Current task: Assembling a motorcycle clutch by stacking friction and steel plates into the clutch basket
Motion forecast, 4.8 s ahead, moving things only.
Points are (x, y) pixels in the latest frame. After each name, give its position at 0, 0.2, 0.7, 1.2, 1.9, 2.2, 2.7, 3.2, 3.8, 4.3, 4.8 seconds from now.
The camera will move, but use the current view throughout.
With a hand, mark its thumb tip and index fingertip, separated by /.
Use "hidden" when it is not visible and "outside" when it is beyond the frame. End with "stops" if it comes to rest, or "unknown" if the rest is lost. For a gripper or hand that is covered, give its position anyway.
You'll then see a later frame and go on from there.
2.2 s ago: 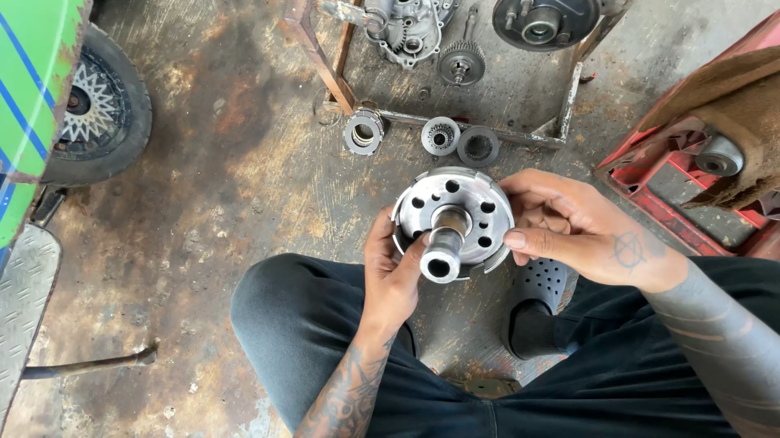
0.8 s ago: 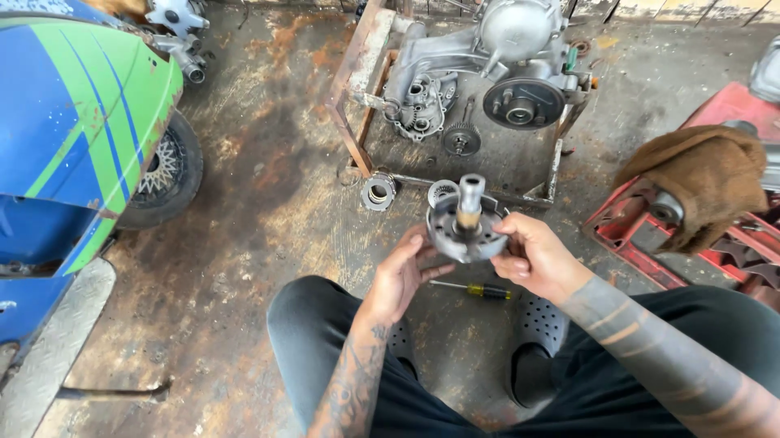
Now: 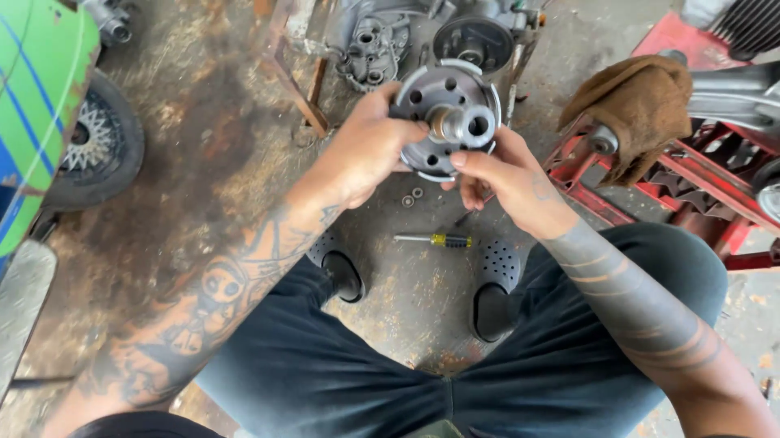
clutch basket with shaft: (445, 119) (435, 119) (336, 185) (355, 204) (360, 199) (356, 196) (353, 194) (355, 194) (353, 196) (356, 188) (348, 186)
splined clutch hub with gear: (387, 130) (387, 130) (387, 130) (387, 130) (387, 130) (387, 130) (387, 130) (387, 130) (387, 130) (386, 125) (371, 123)
silver-backed tabbed clutch plate: (337, 151) (337, 151) (337, 151) (337, 151) (340, 135) stops
left hand: (422, 131)/(429, 96) (413, 117)/(427, 102) (322, 181)/(323, 175) (348, 205)/(348, 199) (349, 199)/(352, 195) (346, 197)/(349, 196) (342, 196)/(346, 193) (345, 197)/(348, 191) (345, 195)/(348, 194) (348, 191)/(349, 189) (343, 192)/(344, 185)
right hand: (462, 160)/(450, 146) (458, 172)/(451, 165) (429, 153)/(430, 133) (359, 134)/(363, 121) (334, 120)/(334, 105) (340, 119)/(339, 108) (333, 128)/(330, 118) (337, 120)/(335, 110) (407, 95)/(410, 88) (391, 142)/(393, 121) (380, 130)/(379, 116)

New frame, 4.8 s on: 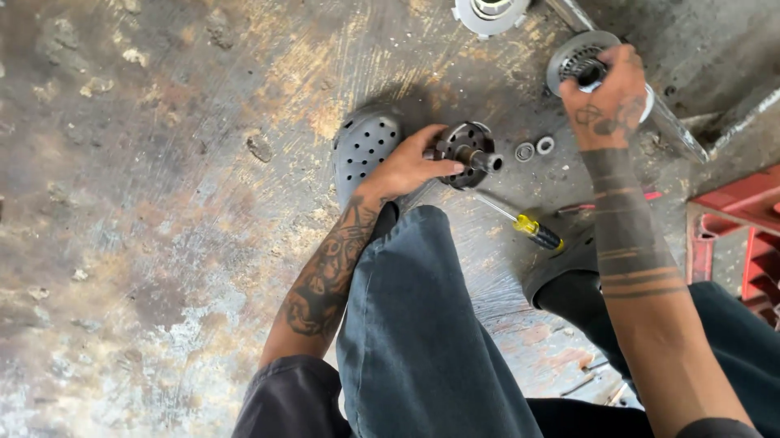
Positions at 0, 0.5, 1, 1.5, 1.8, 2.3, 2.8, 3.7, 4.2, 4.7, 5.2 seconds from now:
clutch basket with shaft: (466, 156) (471, 157) (468, 150) (465, 151) (461, 152) (468, 152) (457, 155) (458, 134) stops
splined clutch hub with gear: (584, 67) (606, 66) (496, 151) (476, 155) (469, 155) (482, 153) (465, 158) (451, 139) (457, 144) (455, 138) (461, 139)
left hand: (458, 170)/(452, 135) (458, 176)/(457, 134) (460, 167)/(454, 129) (459, 168)/(456, 129) (458, 171)/(457, 130) (453, 173)/(457, 128) (450, 178)/(448, 126) (446, 140)/(442, 101) (446, 148)/(445, 101) (443, 143)/(443, 98) (441, 144)/(446, 101)
right hand: (576, 79)/(602, 57) (617, 85)/(632, 60) (517, 164)/(515, 131) (500, 169)/(494, 138) (489, 171)/(488, 139) (500, 168)/(501, 137) (477, 172)/(484, 145) (461, 157)/(471, 120) (463, 159)/(479, 131) (455, 157)/(470, 123) (466, 163)/(466, 127)

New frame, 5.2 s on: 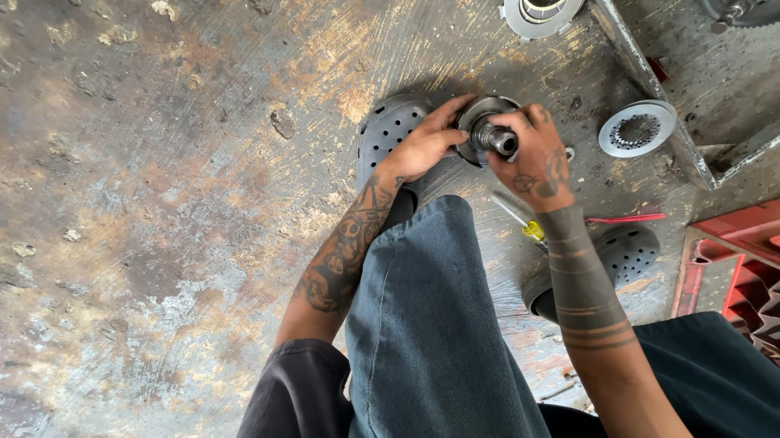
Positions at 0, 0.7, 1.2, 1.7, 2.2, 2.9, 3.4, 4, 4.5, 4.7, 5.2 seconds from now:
silver-backed tabbed clutch plate: (541, 11) (541, 11) (541, 11) (541, 11) (540, 9) (512, 30) (556, 17) (546, 17) stops
segmented friction plate: hidden hidden hidden hidden hidden hidden (565, 8) outside (511, 146) (503, 135) (503, 134)
left hand: (466, 136)/(474, 94) (469, 135)/(474, 90) (466, 137)/(473, 93) (468, 132)/(465, 88) (466, 123)/(464, 85) (467, 119)/(468, 83) (464, 119)/(466, 85) (461, 118)/(467, 86) (462, 114)/(470, 87) stops
right hand: (488, 157)/(494, 121) (482, 148)/(518, 136) (505, 164)/(516, 123) unknown

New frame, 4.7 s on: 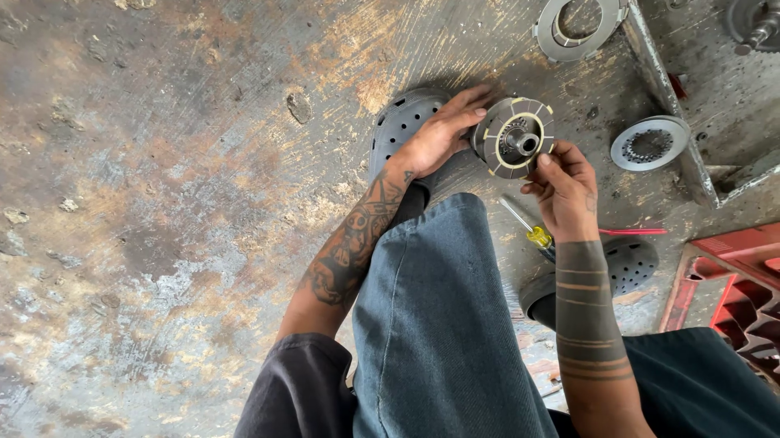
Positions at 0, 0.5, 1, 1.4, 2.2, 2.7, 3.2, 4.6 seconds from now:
right hand: (549, 157)/(549, 149) (555, 155)/(554, 146) (547, 155)/(548, 149) (540, 161)/(544, 155) (532, 156)/(546, 143) (524, 156)/(548, 136) (519, 159)/(546, 138) (616, 27)/(629, 19)

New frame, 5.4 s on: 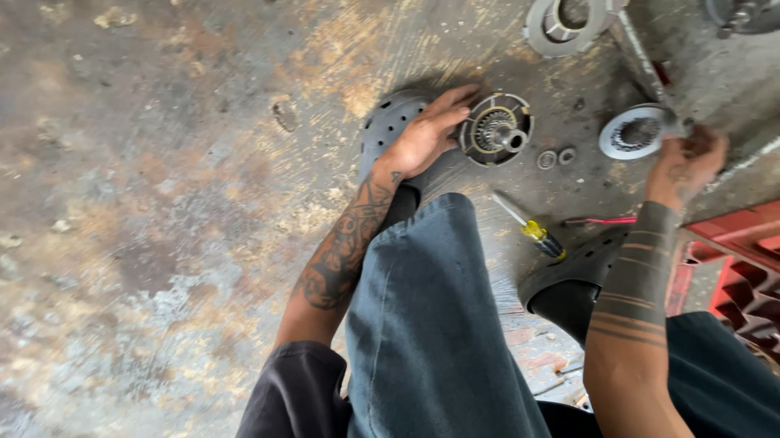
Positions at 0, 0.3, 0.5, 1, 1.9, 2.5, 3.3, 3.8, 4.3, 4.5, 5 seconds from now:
plain toothed steel plate: (637, 131) (637, 135) (638, 138) (642, 144) (677, 137) (518, 149) (495, 133) stops
perforated toothed steel plate: hidden hidden hidden (633, 141) (633, 141) (633, 141) (633, 141) (633, 141) (628, 139) (626, 136) (551, 129)
left hand: (463, 112)/(480, 87) (463, 112)/(478, 89) (463, 113)/(477, 90) (463, 114)/(478, 92) (466, 113)/(480, 90) (466, 114)/(480, 91) (481, 137)/(480, 96) (480, 133)/(477, 98) (477, 134)/(477, 99) (477, 134)/(477, 99) (486, 123)/(477, 96)
right hand: (670, 136)/(698, 124) (650, 138)/(679, 138) (649, 141)/(675, 145) (657, 155)/(680, 157) (690, 149)/(709, 157) (553, 150)/(553, 144) (523, 150)/(528, 131) (603, 143)/(624, 138) (644, 155)/(640, 156) (647, 152)/(648, 153) (585, 148)/(583, 147)

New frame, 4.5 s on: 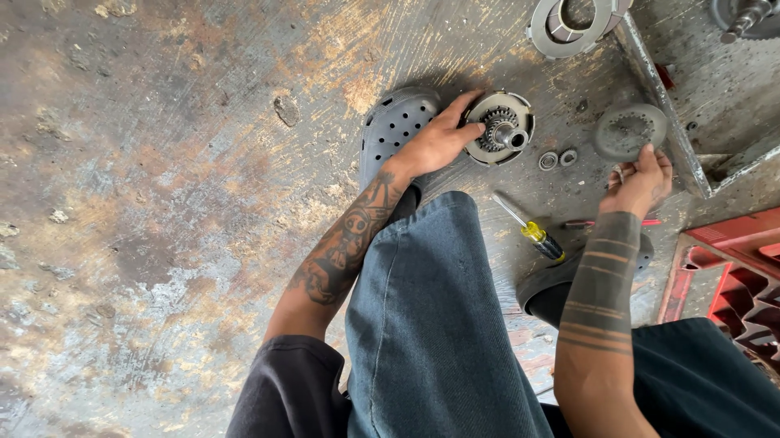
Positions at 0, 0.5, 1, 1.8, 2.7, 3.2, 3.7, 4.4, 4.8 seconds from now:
perforated toothed steel plate: (631, 131) (555, 123) (503, 131) (499, 129) (643, 99) (660, 121) (662, 114) (625, 132) (625, 132)
segmented friction plate: (586, 12) (586, 12) (586, 12) (586, 12) (586, 12) (586, 12) (586, 12) (579, 17) (629, 13)
left hand: (479, 129)/(480, 93) (488, 118)/(479, 91) (474, 101)/(478, 91) (481, 116)/(481, 93) (470, 127)/(477, 93) (466, 133)/(474, 95) stops
right hand: (652, 148)/(653, 148) (589, 142)/(587, 142) (531, 157)/(537, 149) (521, 155)/(538, 135) (648, 138)/(666, 127) (684, 148)/(697, 138) (674, 138)/(705, 119) (617, 2)/outside (676, 0)/outside

